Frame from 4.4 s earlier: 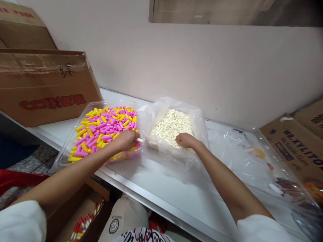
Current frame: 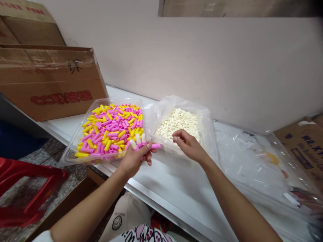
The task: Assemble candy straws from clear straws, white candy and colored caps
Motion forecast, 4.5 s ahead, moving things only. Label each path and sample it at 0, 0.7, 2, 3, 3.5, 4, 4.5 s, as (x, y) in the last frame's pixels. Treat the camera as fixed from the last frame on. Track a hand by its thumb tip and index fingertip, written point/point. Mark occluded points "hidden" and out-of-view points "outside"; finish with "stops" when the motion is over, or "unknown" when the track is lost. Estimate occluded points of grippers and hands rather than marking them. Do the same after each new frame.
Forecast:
pink candy tube: (134, 146) (151, 167) (157, 182) (153, 171) (160, 191) (161, 175) (167, 166)
pink candy tube: (139, 143) (155, 163) (160, 175) (156, 168) (164, 187) (163, 172) (168, 163)
pink candy tube: (143, 141) (159, 160) (165, 171) (166, 180) (166, 183) (167, 170) (169, 159)
pink candy tube: (156, 146) (172, 165) (178, 173) (161, 167) (159, 172) (163, 168) (165, 165)
left hand: (154, 144)/(152, 145) (172, 164)/(171, 168) (174, 174)/(174, 171) (151, 171)/(157, 159) (155, 191)/(165, 183) (156, 174)/(162, 164) (163, 163)/(168, 157)
right hand: (175, 137)/(174, 137) (179, 167)/(177, 168) (194, 170)/(191, 181) (240, 159)/(239, 160) (242, 165)/(241, 164) (184, 156)/(183, 149) (187, 153)/(187, 150)

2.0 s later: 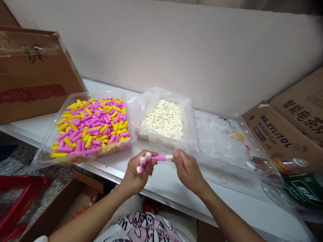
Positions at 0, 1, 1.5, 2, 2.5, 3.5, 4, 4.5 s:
pink candy tube: (140, 169) (141, 162) (148, 178) (149, 164) (154, 155) (145, 160) (141, 160) (148, 163)
pink candy tube: (143, 162) (144, 158) (152, 174) (150, 161) (155, 153) (149, 158) (146, 157) (155, 163)
pink candy tube: (148, 157) (152, 167) (153, 170) (154, 158) (155, 148) (154, 156) (151, 156) (163, 162)
pink candy tube: (161, 158) (148, 157) (146, 162) (150, 158) (151, 154) (152, 144) stops
left hand: (156, 159)/(157, 156) (138, 162)/(145, 150) (144, 179)/(152, 171) (144, 164)/(149, 154) (150, 153)/(155, 147) (157, 161)/(156, 164) (155, 160)/(153, 165) (166, 168)/(161, 173)
right hand: (173, 152)/(172, 163) (214, 140)/(214, 141) (217, 145)/(216, 144) (168, 143)/(167, 138) (171, 140)/(171, 138) (214, 145)/(213, 144) (218, 148)/(216, 145) (180, 154)/(180, 150)

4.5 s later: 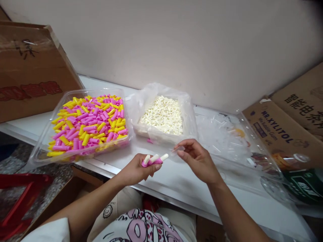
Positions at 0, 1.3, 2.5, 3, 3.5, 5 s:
pink candy tube: (145, 161) (142, 156) (146, 179) (154, 163) (144, 159) (143, 149)
pink candy tube: (152, 161) (144, 152) (153, 169) (156, 154) (151, 147) (151, 147)
pink candy tube: (159, 160) (146, 147) (143, 142) stops
left hand: (163, 166)/(159, 170) (139, 155)/(144, 145) (154, 171)/(152, 174) (153, 158)/(156, 149) (149, 161)/(147, 165) (120, 128)/(119, 128)
right hand: (177, 152)/(178, 147) (217, 145)/(214, 145) (160, 166)/(163, 171) (210, 138)/(211, 136) (209, 134)/(210, 132) unknown

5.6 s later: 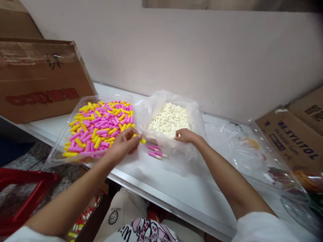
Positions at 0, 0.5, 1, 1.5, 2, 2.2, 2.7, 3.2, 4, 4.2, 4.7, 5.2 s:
yellow candy tube: (142, 141) (148, 157) (155, 165) (131, 125) (133, 125) (119, 120) (128, 141) (138, 154) (131, 123) (133, 126) (130, 132) (125, 134)
yellow candy tube: hidden hidden hidden hidden hidden (129, 126) (140, 147) (145, 152) (130, 128) (132, 129) (131, 130) (130, 132)
left hand: (143, 136)/(137, 138) (148, 157)/(148, 163) (154, 165)/(152, 174) (136, 132)/(135, 130) (131, 127)/(131, 129) (128, 123)/(130, 127) (140, 141)/(143, 142) (148, 157)/(146, 162) (132, 130)/(128, 130) (131, 131)/(128, 131) (130, 136)/(130, 135) (137, 134)/(135, 140)
right hand: (176, 140)/(177, 139) (174, 137)/(174, 138) (159, 164)/(159, 167) (174, 123)/(174, 125) (162, 129)/(162, 129) (163, 126)/(162, 125) (152, 142)/(152, 142) (152, 147)/(150, 149) (172, 124)/(171, 125) (172, 130)/(170, 130) (172, 136)/(169, 136) (162, 131)/(162, 134)

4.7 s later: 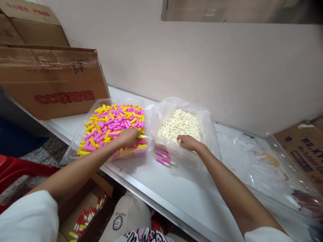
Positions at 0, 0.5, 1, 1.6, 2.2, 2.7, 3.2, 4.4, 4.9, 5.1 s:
yellow candy tube: (141, 136) (139, 138) (151, 163) (138, 130) (129, 133) (148, 157) (159, 163) (158, 172) (157, 172) (159, 175)
yellow candy tube: (143, 134) (144, 137) (158, 161) (138, 127) (133, 131) (153, 154) (164, 161) (163, 168) (161, 170) (163, 172)
yellow candy tube: hidden (150, 138) (163, 163) (149, 145) (137, 132) (158, 154) (169, 162) (168, 169) (166, 172) (169, 174)
yellow candy tube: hidden hidden hidden hidden (143, 134) (167, 160) (179, 168) (177, 174) (176, 177) (178, 181)
left hand: (141, 140)/(140, 139) (151, 140)/(148, 145) (165, 167)/(157, 171) (138, 131)/(135, 131) (145, 135)/(142, 139) (166, 161)/(159, 165) (176, 169)/(170, 171) (177, 177)/(170, 182) (176, 180)/(167, 182) (178, 184)/(169, 184)
right hand: (183, 144)/(179, 143) (177, 139)/(176, 142) (168, 159)/(166, 163) (190, 137)/(188, 137) (182, 142)/(182, 143) (174, 156)/(174, 160) (204, 165)/(198, 162) (192, 176)/(190, 172) (192, 180)/(192, 174) (190, 184)/(187, 178)

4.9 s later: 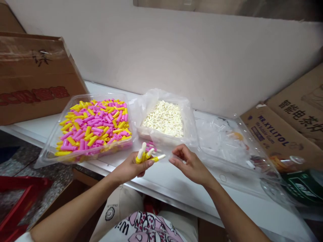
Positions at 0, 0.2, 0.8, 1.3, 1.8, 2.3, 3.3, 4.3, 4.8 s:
yellow candy tube: (139, 158) (140, 159) (147, 191) (147, 181) (139, 162) (141, 164) (145, 189) (133, 164) (141, 161)
yellow candy tube: (143, 155) (144, 157) (152, 186) (150, 177) (143, 158) (146, 161) (151, 183) (137, 161) (145, 158)
yellow candy tube: (148, 156) (150, 157) (157, 180) (153, 173) (145, 156) (152, 161) (158, 176) (144, 154) (144, 154)
yellow candy tube: (156, 159) (157, 161) (161, 170) (157, 168) (154, 155) stops
left hand: (156, 162)/(149, 165) (158, 164)/(151, 167) (152, 174)/(154, 176) (149, 172)/(153, 169) (144, 162)/(145, 158) (155, 164)/(154, 168) (154, 182)/(155, 179) (139, 162)/(136, 165) (146, 160)/(148, 156)
right hand: (171, 159)/(171, 155) (168, 162)/(166, 159) (162, 161)/(168, 178) (166, 162)/(168, 169) (212, 151)/(208, 150) (197, 143)/(195, 138) (163, 176)/(168, 180) (216, 155)/(210, 156) (217, 155)/(213, 157)

